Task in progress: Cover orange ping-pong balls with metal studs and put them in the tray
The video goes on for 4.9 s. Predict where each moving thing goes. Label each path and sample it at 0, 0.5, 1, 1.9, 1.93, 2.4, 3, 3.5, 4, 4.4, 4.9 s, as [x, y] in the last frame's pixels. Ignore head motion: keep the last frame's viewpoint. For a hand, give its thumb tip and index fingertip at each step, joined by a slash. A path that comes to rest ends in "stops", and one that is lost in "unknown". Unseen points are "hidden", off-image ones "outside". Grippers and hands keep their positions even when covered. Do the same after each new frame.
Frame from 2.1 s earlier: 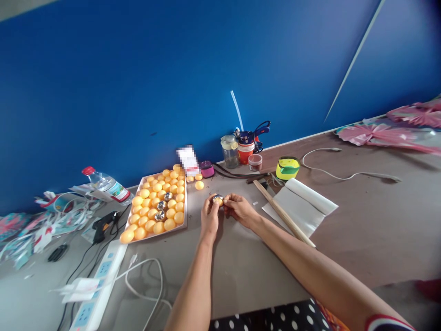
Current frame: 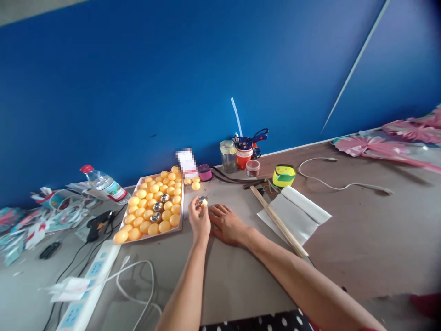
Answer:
orange ping-pong ball with metal studs: [202, 202] [207, 205] [210, 204] [211, 207] [211, 207] [211, 208] [206, 206] [202, 208] [207, 209] stops
wooden-handled hammer: [273, 216] [273, 216] [273, 216] [273, 216] [273, 216] [266, 216] [255, 216] [225, 218] [238, 210] [237, 209] [242, 210]
left hand: [205, 203]/[199, 197] [209, 208]/[206, 198] [211, 209]/[208, 199] [216, 209]/[209, 200] [216, 209]/[209, 200] [216, 209]/[211, 202] [210, 208]/[203, 200] [208, 209]/[201, 202] [211, 209]/[208, 204] stops
right hand: [210, 232]/[205, 218] [213, 231]/[205, 217] [213, 231]/[204, 219] [221, 228]/[214, 223] [223, 225]/[217, 220] unknown

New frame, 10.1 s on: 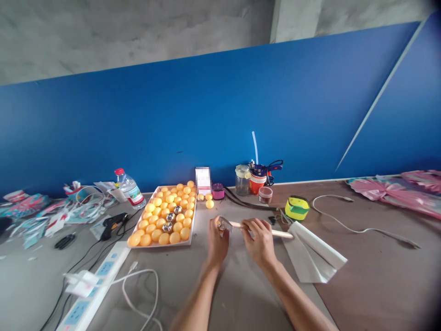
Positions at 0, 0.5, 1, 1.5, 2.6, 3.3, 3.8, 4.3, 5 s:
orange ping-pong ball with metal studs: [221, 225] [220, 227] [220, 227] [219, 227] hidden [217, 225] [216, 228] [212, 227] [213, 224]
wooden-handled hammer: [256, 229] [255, 231] [257, 233] [259, 232] [250, 237] [254, 241] [252, 235] [255, 234] [257, 235]

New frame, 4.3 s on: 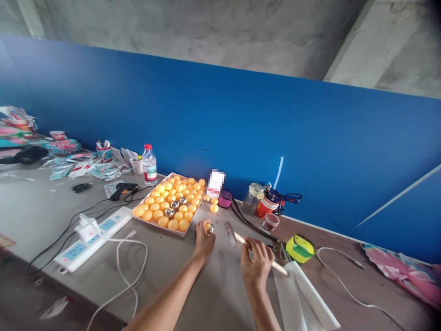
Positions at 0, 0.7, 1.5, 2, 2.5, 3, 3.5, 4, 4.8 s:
orange ping-pong ball with metal studs: [209, 228] [212, 226] [225, 232] [229, 238] [231, 238] [234, 239] [236, 239] [235, 241] [234, 243]
left hand: [211, 234]/[210, 222] [217, 229]/[213, 220] [227, 239]/[226, 226] [230, 245]/[231, 232] [231, 245]/[235, 230] [232, 247]/[236, 230] [235, 245]/[237, 232] [235, 249]/[238, 234] [232, 250]/[238, 237]
right hand: [246, 243]/[245, 239] [243, 248]/[239, 242] [232, 245]/[231, 238] [232, 245]/[230, 238] [237, 243]/[234, 236] [235, 243]/[235, 235] [238, 243]/[236, 232] [238, 242]/[235, 234] [231, 246]/[232, 237]

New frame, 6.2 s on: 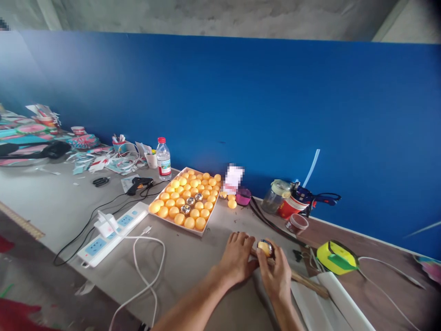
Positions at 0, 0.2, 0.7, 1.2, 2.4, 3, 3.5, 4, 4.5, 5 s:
orange ping-pong ball with metal studs: [265, 248] [260, 249] [258, 249] [258, 251] [255, 245] [254, 244] [254, 244] [255, 245] [255, 245] [252, 243]
left hand: [257, 262]/[258, 243] [253, 257]/[255, 247] [250, 256]/[259, 239] [252, 252]/[261, 242] [251, 251]/[258, 239] [254, 252]/[256, 237] [254, 251]/[256, 238] [255, 253]/[258, 237] [253, 251]/[258, 237] [249, 249]/[254, 234]
right hand: [259, 250]/[264, 240] [256, 249]/[260, 240] [253, 250]/[256, 241] stops

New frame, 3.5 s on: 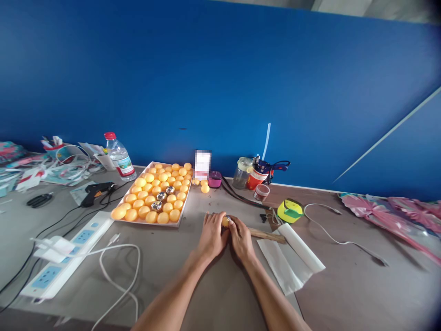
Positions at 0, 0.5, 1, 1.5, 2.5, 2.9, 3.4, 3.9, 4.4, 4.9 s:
orange ping-pong ball with metal studs: [226, 222] [227, 222] [227, 222] [224, 221] [207, 209] [207, 210] [214, 215] stops
wooden-handled hammer: [252, 233] [252, 233] [252, 233] [252, 233] [251, 230] [261, 226] [256, 227] [252, 227] stops
left hand: [227, 227]/[227, 215] [228, 228]/[228, 215] [226, 228]/[229, 214] [223, 226]/[226, 213] [208, 213]/[206, 203] [206, 215]/[205, 205] [210, 220]/[214, 210] [216, 220]/[213, 211] stops
right hand: [230, 220]/[225, 217] [233, 219]/[225, 217] [232, 220]/[227, 216] [232, 222]/[227, 218] [235, 226]/[230, 223] [248, 218]/[245, 211] [244, 219]/[240, 213] [241, 220]/[236, 216] [240, 221]/[234, 216] [237, 222]/[231, 219]

